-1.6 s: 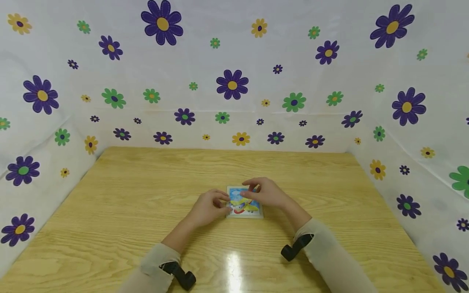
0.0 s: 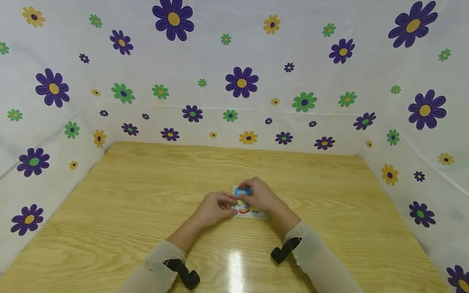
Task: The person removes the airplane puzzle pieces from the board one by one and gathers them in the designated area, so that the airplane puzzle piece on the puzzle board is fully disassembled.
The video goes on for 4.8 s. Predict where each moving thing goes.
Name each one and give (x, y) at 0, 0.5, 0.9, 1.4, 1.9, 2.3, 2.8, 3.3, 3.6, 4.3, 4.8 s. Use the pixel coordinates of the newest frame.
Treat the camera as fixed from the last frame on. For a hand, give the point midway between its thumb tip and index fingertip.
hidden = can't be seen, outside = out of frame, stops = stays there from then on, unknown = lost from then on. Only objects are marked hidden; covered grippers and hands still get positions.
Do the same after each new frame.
blue sky puzzle piece with cloud: (240, 192) (240, 191) (241, 192) (256, 190) (271, 190) stops
right hand: (239, 191) (239, 192) (241, 187) (260, 186) (272, 185) (274, 186) (273, 186) (261, 183) (247, 188) (245, 191) (249, 186)

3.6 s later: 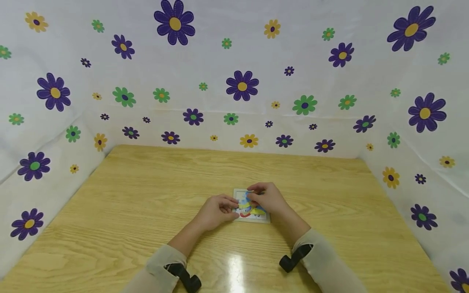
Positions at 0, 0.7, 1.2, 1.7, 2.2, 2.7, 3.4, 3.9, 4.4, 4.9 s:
blue sky edge puzzle piece: (249, 195) (253, 194) (249, 195) (259, 194) (272, 191) (282, 192) (286, 194) (287, 194) hidden hidden
right hand: (248, 191) (245, 194) (250, 189) (261, 188) (276, 186) (284, 187) (288, 191) (288, 189) (280, 187) (262, 193)

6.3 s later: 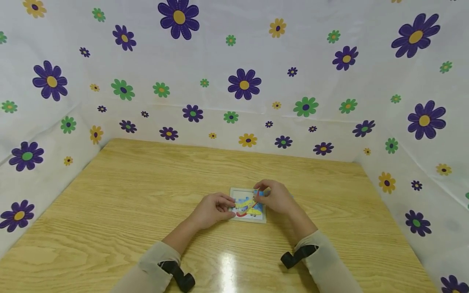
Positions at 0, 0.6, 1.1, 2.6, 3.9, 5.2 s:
puzzle piece with red-yellow wingtip: (260, 194) (268, 196) (281, 194) (302, 198) hidden (303, 198)
right hand: (255, 193) (270, 193) (284, 189) (301, 194) (270, 188) (241, 199)

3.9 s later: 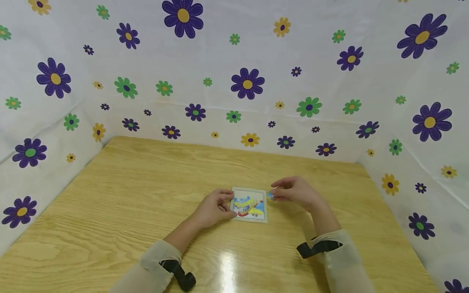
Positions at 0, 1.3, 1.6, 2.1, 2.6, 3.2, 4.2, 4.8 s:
blue puzzle piece with yellow wing: (240, 203) (240, 203) (240, 203) (248, 200) (257, 199) (270, 200) (272, 204) (273, 205)
right hand: (272, 188) (243, 199) (245, 199) (253, 195) (260, 196) (274, 197) (276, 200) (277, 200)

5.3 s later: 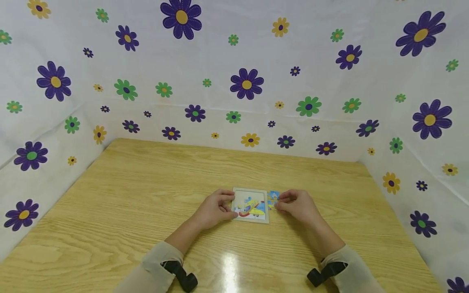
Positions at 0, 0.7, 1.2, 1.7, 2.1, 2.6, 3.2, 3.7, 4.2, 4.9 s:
yellow airplane cockpit puzzle piece: (251, 203) (251, 203) (250, 203) (250, 202) (252, 202) (255, 203) (264, 203) (277, 201) (291, 204) (292, 207)
right hand: (276, 200) (262, 199) (250, 199) (251, 198) (254, 196) (256, 197) (268, 198) (281, 199) (293, 200) (296, 205)

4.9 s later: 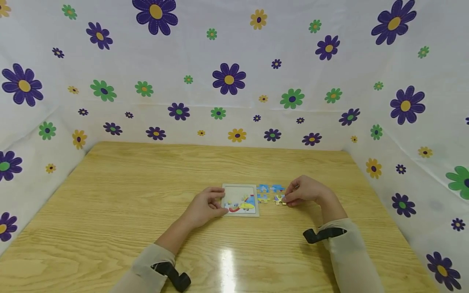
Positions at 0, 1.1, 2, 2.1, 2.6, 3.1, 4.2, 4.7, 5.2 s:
blue puzzle piece with airplane tail: (250, 199) (250, 199) (250, 200) (249, 199) (249, 201) (258, 197) (285, 195) (294, 197) (296, 198)
right hand: (284, 198) (268, 187) (252, 196) (252, 196) (252, 194) (262, 191) (287, 190) (293, 193) (295, 196)

